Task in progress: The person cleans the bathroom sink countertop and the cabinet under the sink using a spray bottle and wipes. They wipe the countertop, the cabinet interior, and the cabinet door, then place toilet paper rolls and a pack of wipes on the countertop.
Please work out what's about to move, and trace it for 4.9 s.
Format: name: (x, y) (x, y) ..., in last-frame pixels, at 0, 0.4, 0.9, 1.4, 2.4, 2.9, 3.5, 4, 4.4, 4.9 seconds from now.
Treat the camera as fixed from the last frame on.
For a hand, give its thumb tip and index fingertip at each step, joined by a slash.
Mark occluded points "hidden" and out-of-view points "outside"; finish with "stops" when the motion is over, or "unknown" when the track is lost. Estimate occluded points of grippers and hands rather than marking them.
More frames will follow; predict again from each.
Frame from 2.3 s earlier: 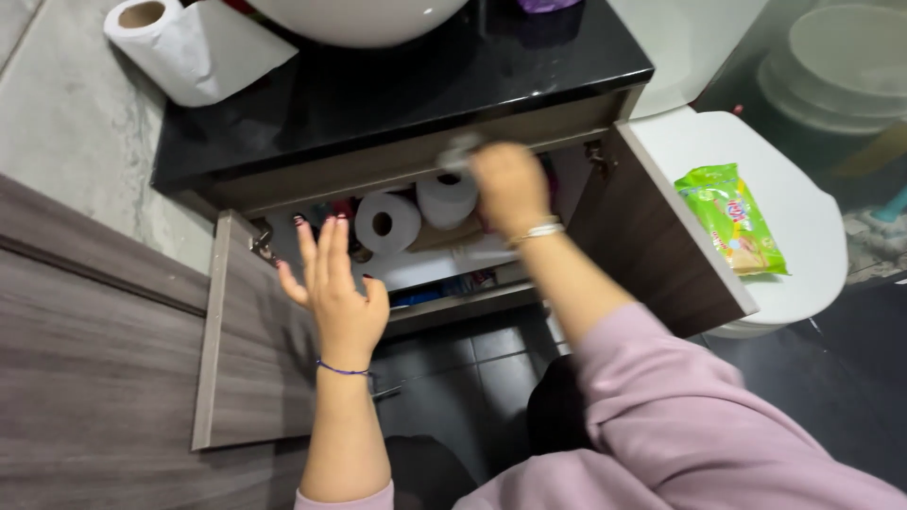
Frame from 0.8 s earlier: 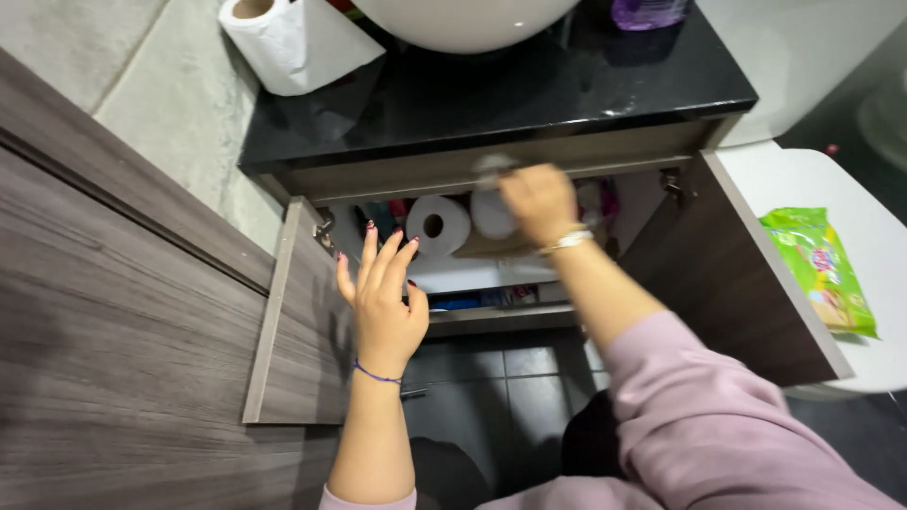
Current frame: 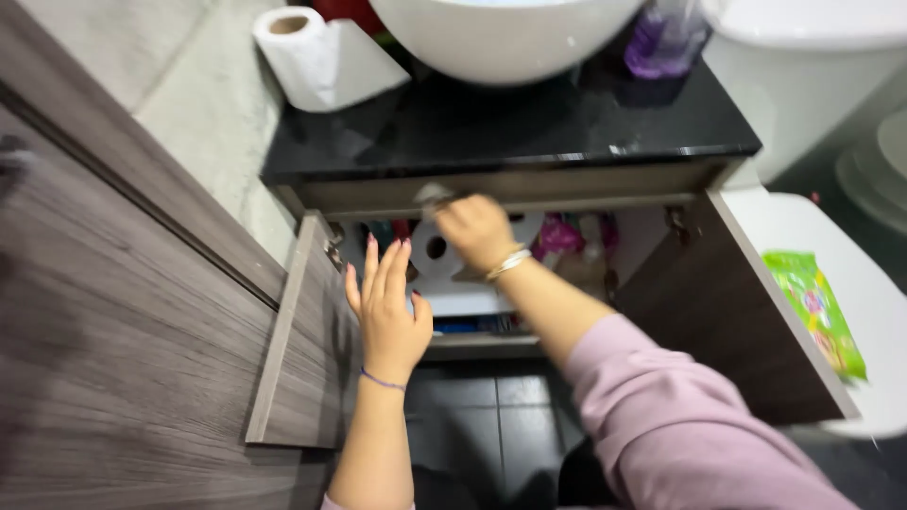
crumpled white wipe: (434, 197) (346, 187) (590, 183) (611, 193) (404, 192) (340, 201) (382, 193) (379, 189) (451, 185) (634, 174)
left hand: (412, 295)/(406, 245) (406, 287)/(399, 241) (418, 285)/(426, 240) (431, 289)/(450, 248) (406, 312)/(421, 273) (364, 309)/(313, 269) (359, 315)/(315, 271) (365, 318)/(326, 266) (368, 317)/(331, 260) (367, 316)/(332, 259)
right hand: (447, 226)/(436, 213) (361, 215)/(344, 195) (589, 194)/(591, 196) (608, 207)/(609, 192) (426, 251)/(418, 184) (388, 268)/(352, 200) (411, 265)/(394, 198) (385, 265)/(384, 192) (389, 241)/(442, 181) (512, 176)/(572, 172)

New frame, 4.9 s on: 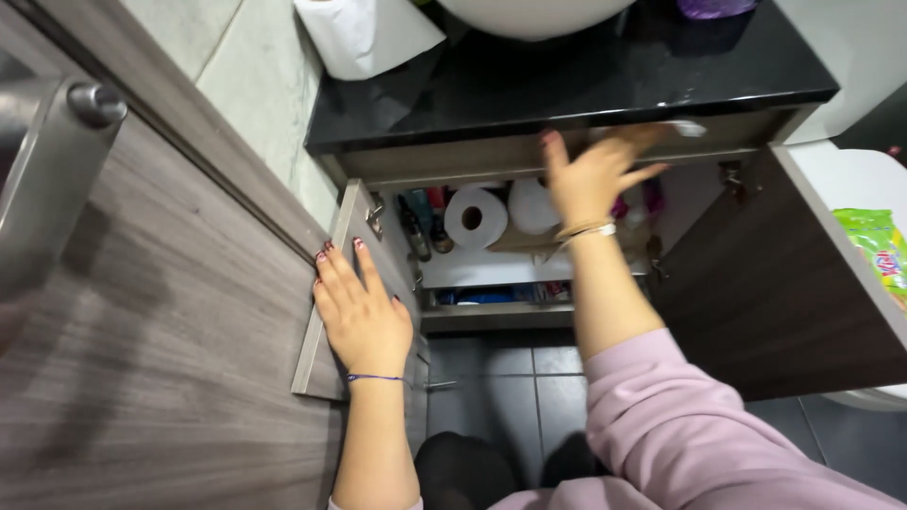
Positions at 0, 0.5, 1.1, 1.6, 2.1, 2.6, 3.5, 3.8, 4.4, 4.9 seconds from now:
crumpled white wipe: (672, 132) (520, 145) (596, 126) (723, 94) (689, 101) (697, 103) (457, 187) (665, 142) (455, 181) (456, 185)
left hand: (393, 296)/(354, 239) (489, 171)/(428, 125) (467, 167)/(443, 108) (478, 184)/(431, 120) (493, 211)/(468, 151) (483, 209)/(460, 153) (468, 238)/(462, 175) (469, 255)/(470, 201) (431, 290)/(435, 240) (436, 288)/(440, 240)
right hand: (537, 143)/(601, 136) (462, 178)/(504, 139) (526, 149)/(590, 110) (693, 72)/(715, 61) (615, 94)/(683, 81) (649, 102)/(702, 95) (479, 205)/(470, 185) (678, 140)/(674, 120) (452, 182)/(449, 168) (462, 191)/(450, 181)

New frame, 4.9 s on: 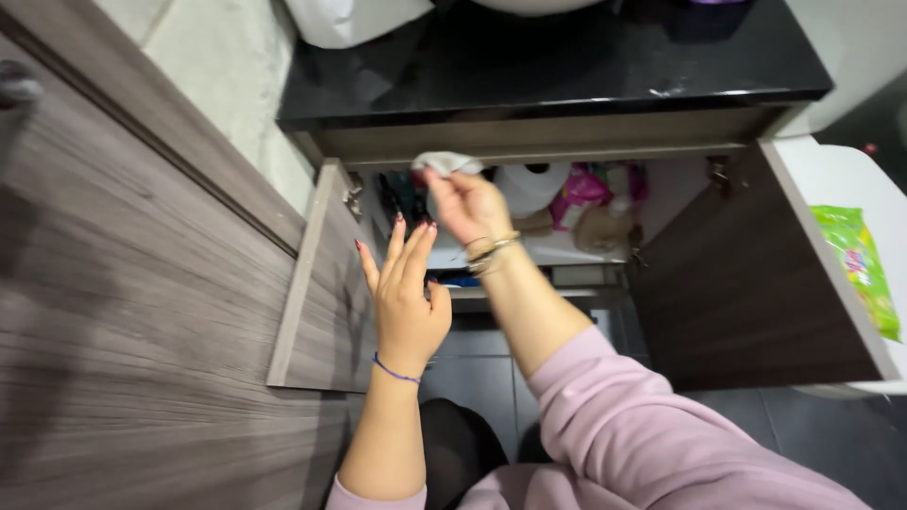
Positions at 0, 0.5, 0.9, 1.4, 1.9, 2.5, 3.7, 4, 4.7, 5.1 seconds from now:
crumpled white wipe: (446, 164) (671, 161) (658, 191) (598, 263) (605, 188) (521, 27) outside outside outside outside
left hand: (427, 281)/(434, 229) (517, 264)/(545, 214) (572, 262)/(581, 219) (591, 256)/(595, 243) (592, 196)/(599, 179) (504, 95)/(497, 19) outside outside outside outside
right hand: (452, 171)/(440, 159) (670, 172)/(673, 158) (672, 228)/(672, 195) (617, 273)/(614, 233) (623, 207)/(625, 174) (549, 64)/(538, 30) outside outside outside outside

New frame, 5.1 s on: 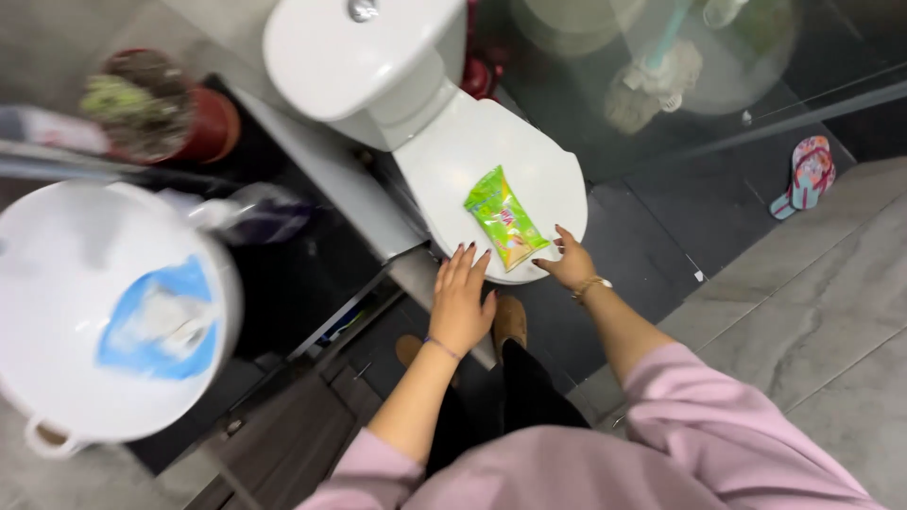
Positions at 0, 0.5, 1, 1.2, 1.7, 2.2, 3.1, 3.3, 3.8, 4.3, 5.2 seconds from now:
green pack of wipes: (505, 218) (499, 210) (506, 196) (512, 196) (515, 201) (504, 212) (312, 275) stops
full white toilet paper roll: hidden hidden hidden hidden hidden hidden hidden hidden hidden (314, 295) (290, 359)
left hand: (491, 294)/(488, 254) (470, 288)/(463, 260) (463, 313)/(456, 286) (444, 336)/(431, 307) (403, 356)/(374, 328) (415, 347)/(397, 321) (304, 449)/(262, 430) (308, 450)/(264, 432) (345, 412)/(305, 410) (360, 395)/(329, 393) (320, 420)/(292, 416)
right hand: (533, 264)/(556, 225) (518, 231)/(533, 230) (513, 230)/(540, 213) (488, 239)/(504, 214) (503, 240)/(545, 212) (492, 244)/(521, 208) (383, 379)/(356, 350) (397, 401)/(378, 382) (358, 383)/(334, 371) (336, 329)/(322, 331) (330, 416)/(325, 429)

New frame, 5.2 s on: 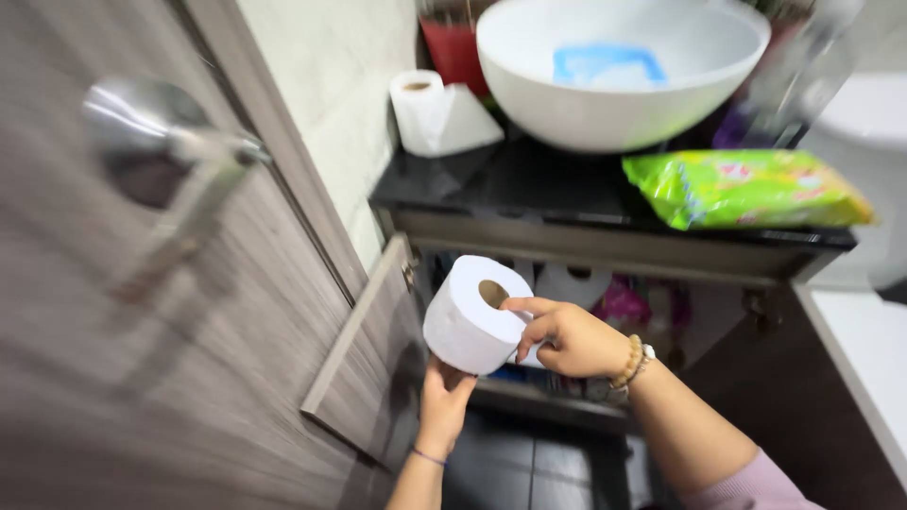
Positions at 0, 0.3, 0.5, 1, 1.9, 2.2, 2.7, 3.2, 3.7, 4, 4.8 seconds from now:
full white toilet paper roll: (478, 313) (450, 201) (444, 155) (414, 123) (408, 138) stops
full white toilet paper roll: (572, 285) (572, 285) (572, 285) (572, 285) (572, 285) (565, 291) (544, 301) (567, 221) outside (389, 40) (399, 72)
left hand: (474, 370)/(454, 337) (455, 289)/(420, 252) (439, 254)/(371, 206) (449, 203)/(408, 154) (467, 355)/(450, 321) (478, 361)/(463, 330) (489, 343)/(481, 307) (562, 290)/(520, 198) (387, 135)/(334, 94) (403, 168)/(367, 152) (422, 125)/(355, 136)
right hand: (547, 351)/(525, 357) (522, 252)/(499, 255) (483, 205)/(465, 206) (454, 202)/(407, 154) (556, 342)/(561, 317) (573, 306)/(581, 281) (564, 330)/(563, 299) (616, 282)/(587, 236) outside (437, 2)/outside outside

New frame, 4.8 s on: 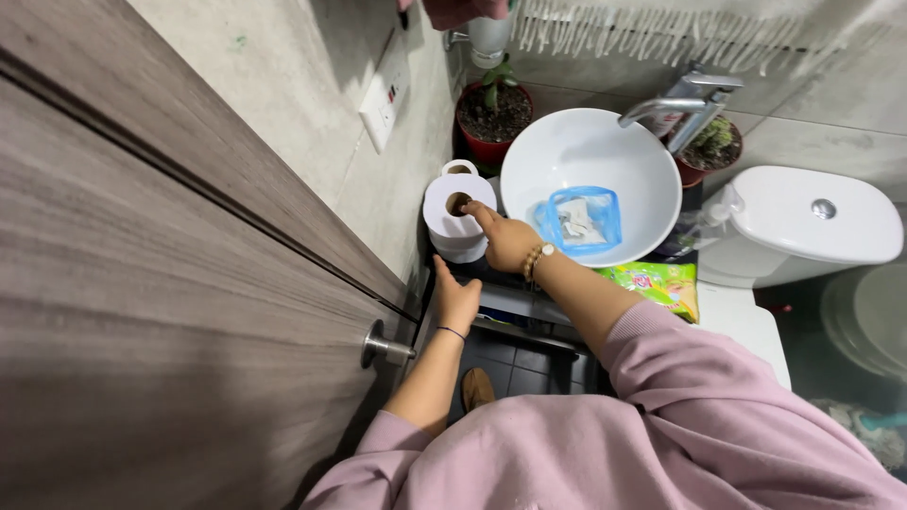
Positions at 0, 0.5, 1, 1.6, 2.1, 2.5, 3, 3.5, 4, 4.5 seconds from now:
full white toilet paper roll: hidden hidden hidden (520, 293) (531, 286) (526, 294) (547, 354) (573, 400) (526, 341) (438, 197)
left hand: (475, 286)/(436, 260) (500, 322)/(483, 292) (496, 341)/(491, 316) (478, 341)/(470, 321) (469, 340)/(470, 328) (481, 337)/(482, 326) (500, 360)/(490, 333) (543, 398)/(516, 351) (491, 344)/(469, 317) (421, 218)/(412, 202)
right hand: (499, 246)/(469, 207) (560, 363)/(536, 325) (528, 364)/(524, 340) (502, 339)/(504, 314) (519, 300)/(520, 287) (523, 312)/(517, 302) (563, 398)/(541, 387) (616, 470)/(592, 463) (554, 399)/(581, 327) (468, 233)/(471, 175)

